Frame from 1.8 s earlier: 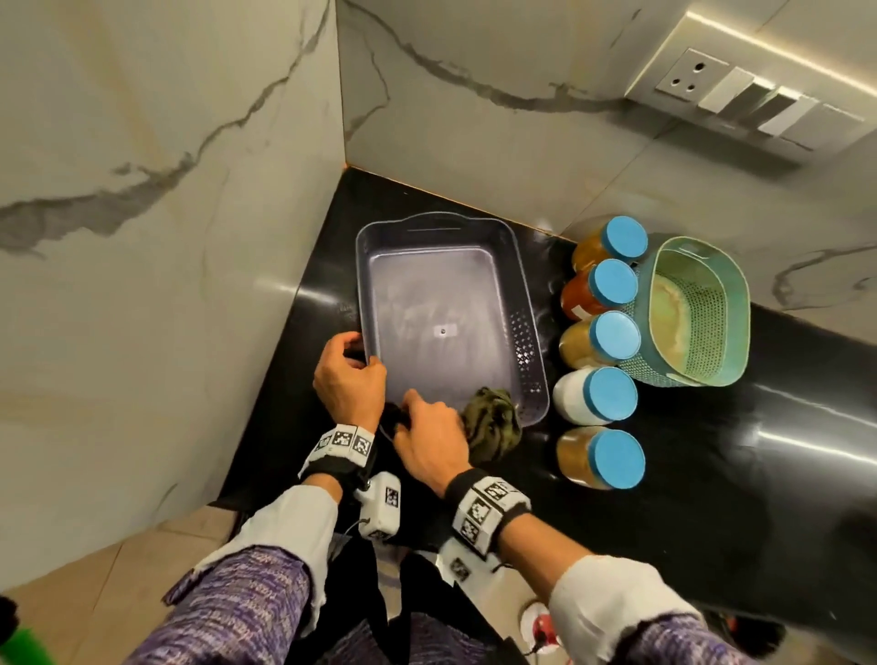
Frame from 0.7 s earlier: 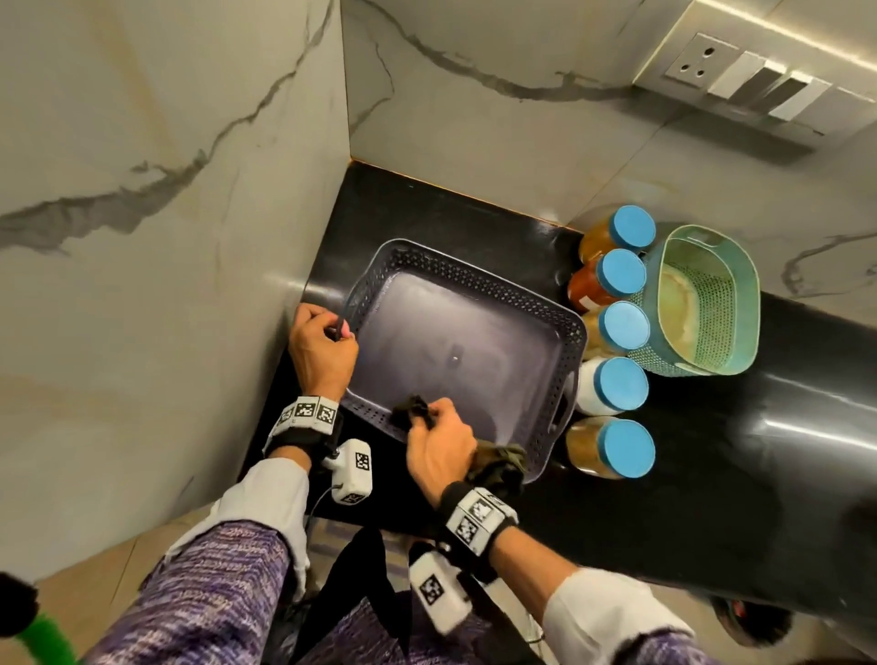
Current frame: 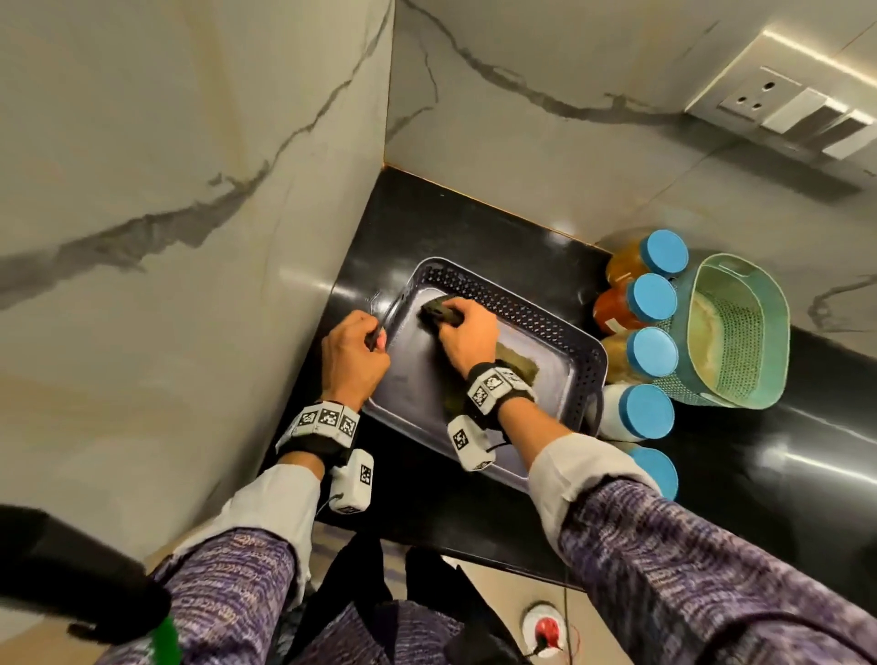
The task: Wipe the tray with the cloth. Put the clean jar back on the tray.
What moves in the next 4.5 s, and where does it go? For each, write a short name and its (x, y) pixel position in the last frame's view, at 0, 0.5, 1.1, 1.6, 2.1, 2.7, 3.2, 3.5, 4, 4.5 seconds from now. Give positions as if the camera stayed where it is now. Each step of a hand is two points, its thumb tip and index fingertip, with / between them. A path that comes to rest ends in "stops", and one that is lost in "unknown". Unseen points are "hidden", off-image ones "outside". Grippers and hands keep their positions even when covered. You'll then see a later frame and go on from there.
dark gray plastic tray: (477, 370) (482, 364) (474, 353) (474, 360) (474, 360) (474, 360) (474, 360) (474, 360) (478, 357) (454, 267)
dark olive cloth: (480, 350) (473, 381) (537, 360) (596, 353) (761, 370) (845, 392) (829, 342) (699, 335) (708, 341) (708, 341)
left hand: (373, 337)/(370, 345) (368, 342)/(368, 347) (365, 346)/(366, 346) (524, 340)/(515, 305) (769, 426)/(736, 387) (799, 405)/(811, 394) (820, 411)/(811, 362) (658, 356)/(661, 329) (482, 454)/(481, 423) (431, 338)/(428, 334)
right hand: (446, 329)/(441, 310) (405, 412)/(384, 400) (534, 367)/(526, 352) (662, 336)/(669, 315) (842, 376)/(832, 364) outside outside (706, 305)/(709, 319) (576, 403)/(592, 383) (537, 342)/(559, 302)

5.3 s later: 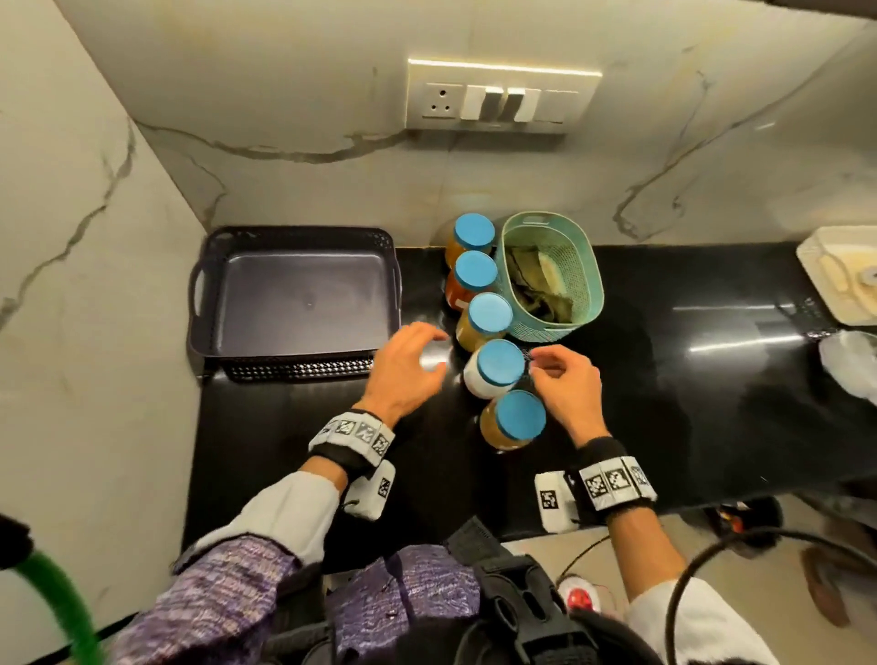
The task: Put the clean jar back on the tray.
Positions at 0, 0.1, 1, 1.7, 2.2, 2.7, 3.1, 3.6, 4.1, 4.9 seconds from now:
blue-lidded jar of white powder: (493, 369) (493, 369) (490, 387) (327, 309) (245, 257) (246, 250) (236, 246) stops
blue-lidded jar of brown powder: (513, 420) (513, 420) (559, 414) (435, 332) (303, 258) (279, 249) (290, 247) stops
blue-lidded jar of red powder: (470, 278) (470, 278) (470, 278) (470, 278) (470, 278) (470, 278) (470, 278) (482, 274) (482, 279) (251, 291)
blue-lidded jar of tan powder: (484, 321) (484, 321) (484, 321) (484, 321) (484, 321) (484, 321) (484, 321) (482, 321) (489, 337) (300, 291)
left hand: (440, 371)/(443, 345) (480, 379)/(486, 348) (508, 392)/(492, 349) (335, 313)/(332, 268) (254, 266)/(247, 221) (244, 256)/(239, 219) (360, 262)/(361, 241) (486, 284)/(482, 256) (491, 291)/(480, 256) (260, 290)/(251, 261)
right hand: (534, 373)/(529, 356) (538, 398)/(536, 374) (570, 411)/(584, 380) (432, 328)/(448, 288) (292, 261)/(300, 224) (275, 264)/(280, 217) (411, 266)/(411, 253) (487, 330)/(486, 289) (485, 356)/(505, 314) (289, 296)/(309, 262)

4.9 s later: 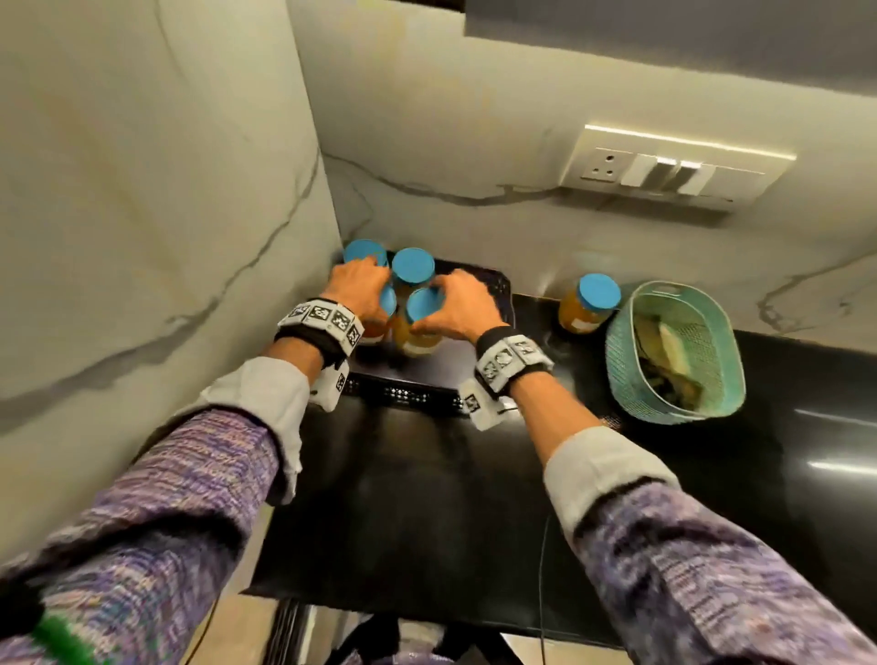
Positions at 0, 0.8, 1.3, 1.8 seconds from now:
blue-lidded jar of red powder: (375, 313) (354, 310) stops
blue-lidded jar of tan powder: (418, 321) (400, 312) stops
blue-lidded jar of orange powder: (588, 303) (588, 303) (584, 307) (474, 283)
left hand: (385, 314)/(382, 285) (439, 339)/(433, 315) (481, 391)/(473, 387) (441, 364)/(438, 344)
right hand: (412, 326)/(434, 295) (543, 299)/(552, 286) (584, 312)/(594, 276) (465, 286)/(483, 250)

